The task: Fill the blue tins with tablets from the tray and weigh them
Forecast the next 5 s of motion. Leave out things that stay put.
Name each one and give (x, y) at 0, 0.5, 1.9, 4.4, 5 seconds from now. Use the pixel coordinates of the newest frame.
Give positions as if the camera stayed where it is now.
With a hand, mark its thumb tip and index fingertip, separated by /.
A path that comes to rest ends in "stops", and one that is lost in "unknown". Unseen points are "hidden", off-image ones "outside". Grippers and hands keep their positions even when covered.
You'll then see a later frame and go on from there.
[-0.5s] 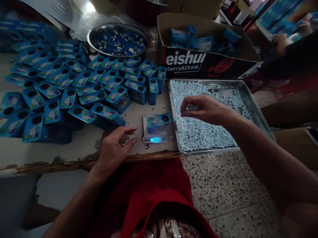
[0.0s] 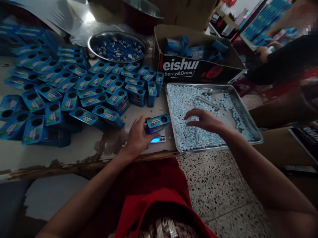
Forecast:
blue tin: (158, 124) (188, 111) (155, 125) hidden hidden
blue tin: (152, 93) (152, 93) (152, 93) (155, 119) (154, 121)
left hand: (160, 133)/(152, 121) (182, 110)/(189, 111) (132, 135)/(128, 126) unknown
right hand: (187, 122)/(186, 120) (192, 112)/(184, 115) (172, 101)/(169, 110) (158, 119)/(163, 120) (158, 123)/(162, 121)

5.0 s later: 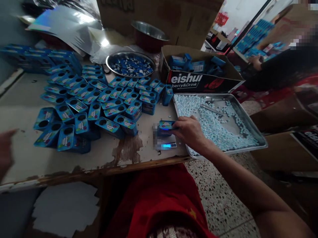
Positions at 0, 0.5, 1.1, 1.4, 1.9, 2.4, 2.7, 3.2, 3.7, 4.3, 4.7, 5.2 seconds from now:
blue tin: (166, 128) (168, 128) (168, 128) (168, 128) (179, 123) (185, 117) (169, 123) (168, 130) stops
right hand: (171, 130)/(174, 128) (195, 140)/(190, 129) (197, 130)/(197, 129) (194, 126)/(193, 125) (195, 116)/(190, 117) (198, 119)/(194, 120) (195, 126)/(192, 119) (192, 119)/(189, 119) (178, 126)/(172, 116) (199, 126)/(200, 121) (183, 115)/(182, 122) (178, 113)/(173, 117)

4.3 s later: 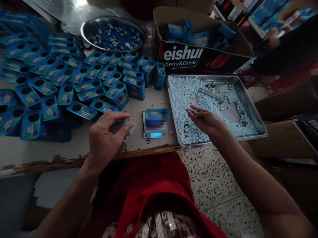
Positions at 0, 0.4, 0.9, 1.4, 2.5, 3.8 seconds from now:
blue tin: (157, 117) (157, 117) (157, 117) (157, 117) (166, 115) (161, 110)
left hand: (132, 126)/(129, 117) (136, 126)/(132, 115) (135, 124)/(132, 112) (139, 121)/(137, 110) (162, 118)/(165, 110) (163, 116)/(157, 106)
right hand: (192, 114)/(194, 107) (169, 99)/(170, 107) (163, 96)/(159, 102) (162, 110)/(166, 111) (184, 104)/(179, 108) (178, 101)/(165, 84)

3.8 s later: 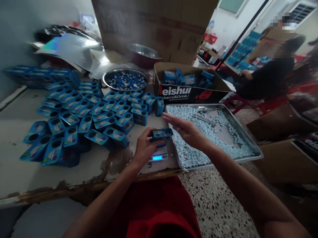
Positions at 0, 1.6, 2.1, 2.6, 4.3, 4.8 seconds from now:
blue tin: (139, 108) (139, 108) (139, 108) (139, 108) (160, 139) (158, 139)
right hand: (175, 128)/(165, 116) (171, 142)/(169, 134) (187, 140)/(186, 137) (191, 132)/(191, 131) (164, 142)/(166, 142) (193, 126)/(189, 128)

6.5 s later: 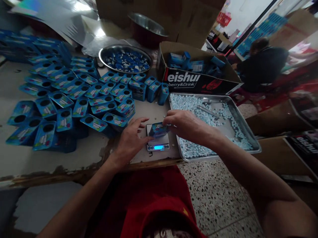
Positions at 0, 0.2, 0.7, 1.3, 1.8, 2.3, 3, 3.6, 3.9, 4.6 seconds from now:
blue tin: (159, 130) (162, 129) (162, 129) (162, 129) (190, 120) (196, 123) (162, 129) stops
left hand: (154, 135)/(149, 119) (153, 135)/(149, 121) (154, 132)/(147, 117) (163, 138)/(155, 123) (190, 127)/(186, 117) (194, 129)/(194, 120) (165, 135)/(157, 124) (148, 136)/(141, 122) (148, 135)/(142, 122) (157, 135)/(151, 121)
right hand: (170, 124)/(164, 129) (178, 122)/(173, 121) (192, 133)/(189, 130) (201, 120)/(199, 122) (227, 102)/(218, 98) (243, 105)/(223, 107) (193, 139)/(192, 128) (196, 131)/(197, 130) (200, 130)/(199, 128) (185, 118)/(187, 122)

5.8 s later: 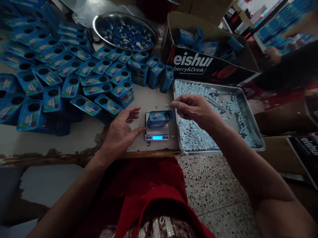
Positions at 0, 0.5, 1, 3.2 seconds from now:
blue tin: (160, 118) (160, 118) (160, 118) outside
left hand: (147, 127)/(139, 109) (148, 126)/(142, 109) (156, 123)/(153, 105) outside
right hand: (170, 104)/(172, 110) (170, 105)/(170, 111) (181, 81)/(178, 78) unknown

